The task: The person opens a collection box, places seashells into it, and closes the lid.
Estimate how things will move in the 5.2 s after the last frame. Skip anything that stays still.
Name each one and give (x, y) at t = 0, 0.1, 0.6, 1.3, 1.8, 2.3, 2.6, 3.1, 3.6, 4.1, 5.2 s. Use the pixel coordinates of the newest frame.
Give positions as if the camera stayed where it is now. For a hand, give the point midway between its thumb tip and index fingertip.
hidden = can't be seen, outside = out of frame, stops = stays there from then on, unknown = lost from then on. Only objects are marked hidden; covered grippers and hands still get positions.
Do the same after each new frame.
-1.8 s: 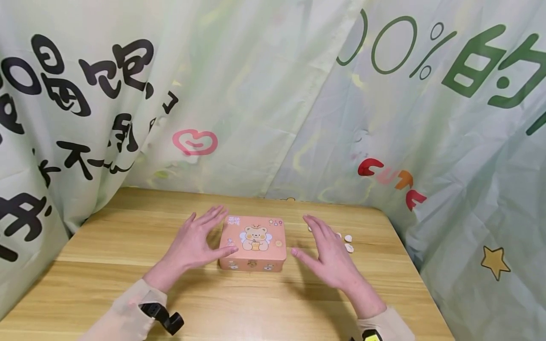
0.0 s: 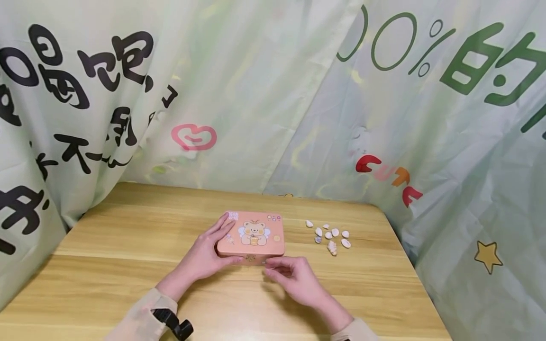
right hand: (269, 271) (267, 271) (258, 271) (257, 269) (254, 267) (254, 266) (255, 263) (256, 256) (257, 252) (264, 249) (286, 222)

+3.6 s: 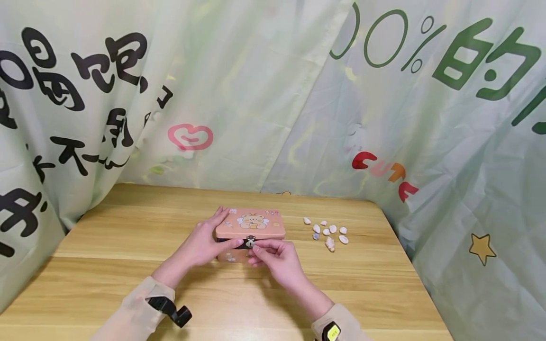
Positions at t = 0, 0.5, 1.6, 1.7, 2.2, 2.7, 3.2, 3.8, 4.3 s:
pink tin box with hinged lid: (250, 232) (250, 233) (250, 234) (249, 233) (250, 230) (249, 225) stops
left hand: (239, 225) (237, 218) (233, 210) (233, 210) (235, 206) (237, 199) stops
right hand: (255, 250) (262, 246) (284, 220) (281, 220) (281, 211) (280, 200) stops

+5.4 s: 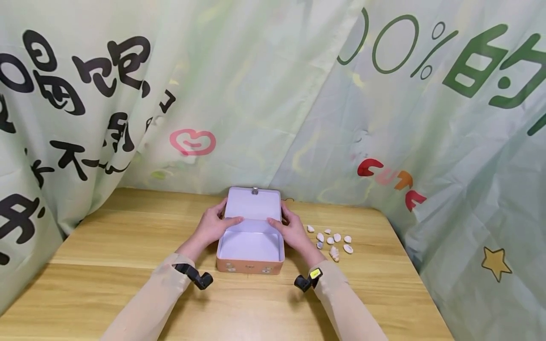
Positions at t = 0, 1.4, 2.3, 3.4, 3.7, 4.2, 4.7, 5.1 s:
cream spiral conch shell: (334, 253) hidden hidden (330, 251) (331, 252) (331, 254) (330, 245) (317, 237)
left hand: (237, 207) (236, 233) (237, 241) stops
right hand: (278, 209) (309, 223) (337, 244) (333, 253) (334, 253) (332, 255) (331, 247) (318, 240)

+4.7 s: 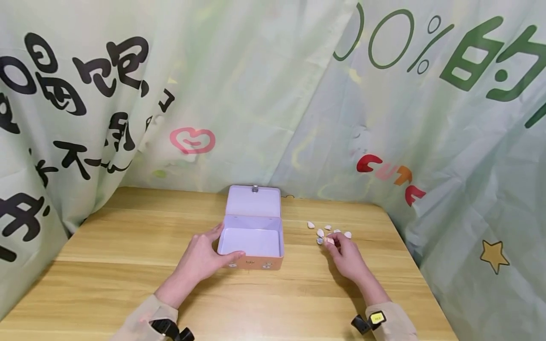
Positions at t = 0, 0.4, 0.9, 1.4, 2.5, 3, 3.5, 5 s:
cream spiral conch shell: (329, 241) (316, 233) (294, 226) (273, 226) (254, 232) (255, 242) (255, 248) (255, 248)
right hand: (331, 243) (317, 236) (295, 228) (274, 228) (256, 236) (259, 231) (273, 230) (316, 221)

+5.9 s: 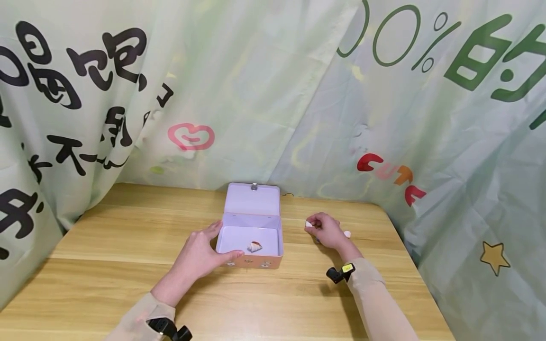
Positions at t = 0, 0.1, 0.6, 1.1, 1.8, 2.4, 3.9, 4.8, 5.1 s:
small white seashell: (308, 224) (308, 224) (307, 214) (303, 214) (287, 216) (270, 219) hidden (270, 236) (270, 236)
right hand: (311, 226) (311, 225) (309, 214) (303, 215) (287, 217) (270, 221) (258, 231) (270, 223) (288, 219)

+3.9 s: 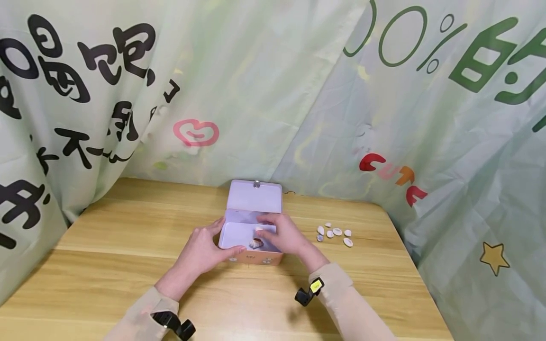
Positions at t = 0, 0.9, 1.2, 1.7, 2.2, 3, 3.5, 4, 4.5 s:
small white oval seashell: (321, 230) (321, 230) (321, 230) (321, 230) (321, 230) (319, 227) (317, 227) (320, 219) (312, 217)
right hand: (261, 228) (273, 220) (291, 217) (317, 218) (325, 227) (321, 230) (318, 228) (322, 221) (312, 218)

